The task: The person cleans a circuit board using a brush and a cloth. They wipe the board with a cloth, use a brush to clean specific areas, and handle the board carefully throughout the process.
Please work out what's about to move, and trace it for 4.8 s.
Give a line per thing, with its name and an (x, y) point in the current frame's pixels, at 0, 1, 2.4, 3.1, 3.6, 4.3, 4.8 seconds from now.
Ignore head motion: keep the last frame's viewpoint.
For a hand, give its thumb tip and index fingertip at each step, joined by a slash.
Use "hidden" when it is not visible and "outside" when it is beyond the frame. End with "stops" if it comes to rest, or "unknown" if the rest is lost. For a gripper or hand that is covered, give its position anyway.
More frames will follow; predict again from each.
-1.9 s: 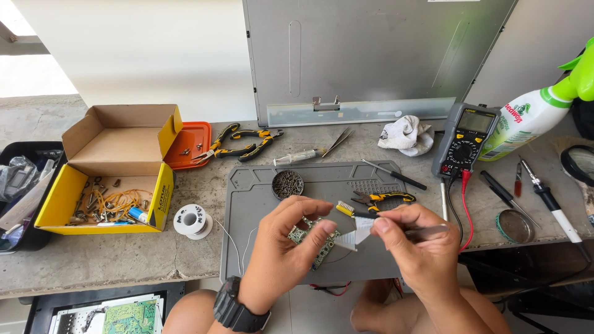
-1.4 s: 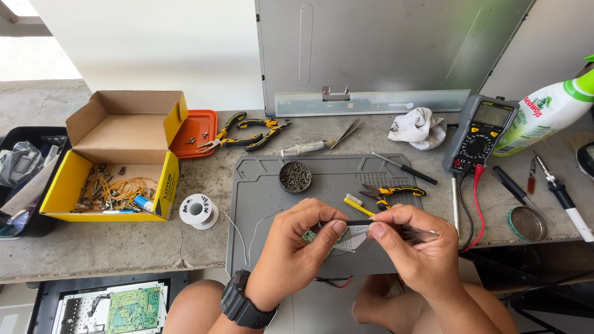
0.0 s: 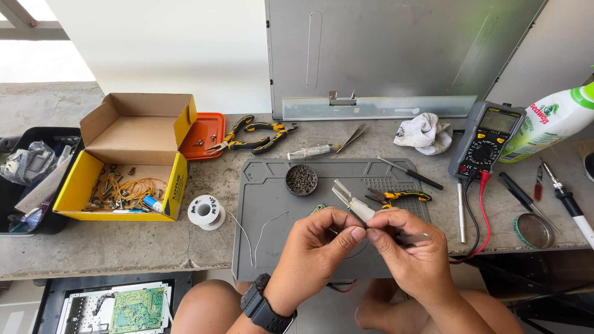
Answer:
green circuit board: (327, 225) (329, 232) (348, 242) (347, 245) (347, 245) (337, 230) (348, 236)
white flat ribbon cable: (355, 204) (366, 192) (356, 191) (356, 193) (351, 193) (328, 188) (340, 187)
slim metal tweezers: (411, 238) (403, 232) (414, 258) (400, 262) (405, 252) hidden hidden
left hand: (361, 230)/(359, 234) (345, 256)/(320, 201) (356, 238)/(341, 212) (351, 235)/(344, 224) (350, 233)/(344, 222) (326, 222)/(316, 209) (341, 225)/(331, 212)
right hand: (370, 231)/(372, 229) (368, 224)/(369, 225) (380, 231)/(377, 229) (379, 231)/(370, 228) (372, 232)/(370, 227) (384, 230)/(382, 210) (373, 226)/(372, 217)

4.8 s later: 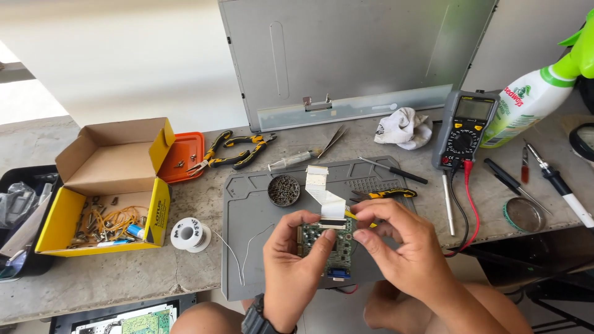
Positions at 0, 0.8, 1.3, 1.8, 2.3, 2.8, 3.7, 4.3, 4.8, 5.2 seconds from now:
green circuit board: (327, 249) (330, 250) (332, 253) (334, 256) (332, 257) (333, 259) (324, 244) (315, 246) (315, 258) (322, 260)
white flat ribbon cable: (324, 195) (325, 200) (326, 204) (325, 205) (321, 205) (324, 206) (321, 192) (306, 198) (304, 213) (306, 215)
left hand: (328, 233)/(318, 221) (335, 235)/(327, 228) (335, 242)/(329, 231) (317, 233)/(329, 232) (318, 230)/(327, 230) (312, 232)/(329, 235) (307, 226)/(289, 202) (292, 224)/(305, 224) (286, 221)/(295, 210) (287, 219)/(298, 218)
right hand: (359, 232)/(357, 222) (352, 232)/(351, 226) (353, 234)/(352, 229) (353, 234)/(352, 230) (351, 236)/(353, 230) (352, 236)/(353, 233) (350, 225)/(351, 218) (338, 229)/(340, 214) (336, 245)/(333, 225) (341, 245)/(336, 228)

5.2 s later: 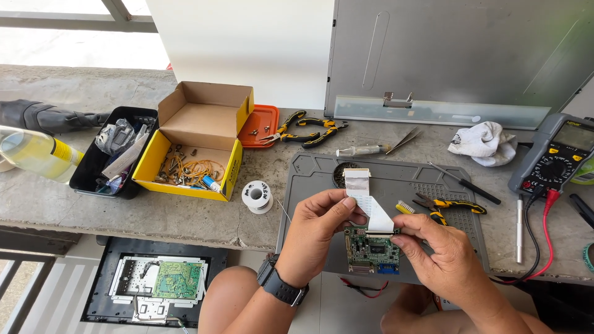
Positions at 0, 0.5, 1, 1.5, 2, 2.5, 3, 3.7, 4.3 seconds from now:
green circuit board: (373, 250) (377, 251) (378, 256) (380, 255) (382, 240) (398, 217) (401, 215) (389, 251) (396, 256)
white flat ribbon cable: (368, 203) (371, 204) (370, 203) (370, 204) (375, 203) (390, 238) (393, 235) (369, 211) (377, 211)
left hand: (352, 202)/(361, 204) (356, 201)/(365, 204) (355, 200)/(361, 203) (353, 202)/(358, 187) (355, 201)/(362, 194) (366, 233)/(388, 234) (371, 234)/(391, 235) (354, 198)/(356, 222) (366, 195)/(369, 196)
right hand: (395, 241)/(395, 223) (398, 240)/(396, 223) (398, 241)/(394, 224) (400, 240)/(396, 222) (405, 232)/(399, 208) (425, 218)/(420, 201) (431, 216)/(427, 199) (407, 235)/(400, 222) (413, 239)/(406, 227)

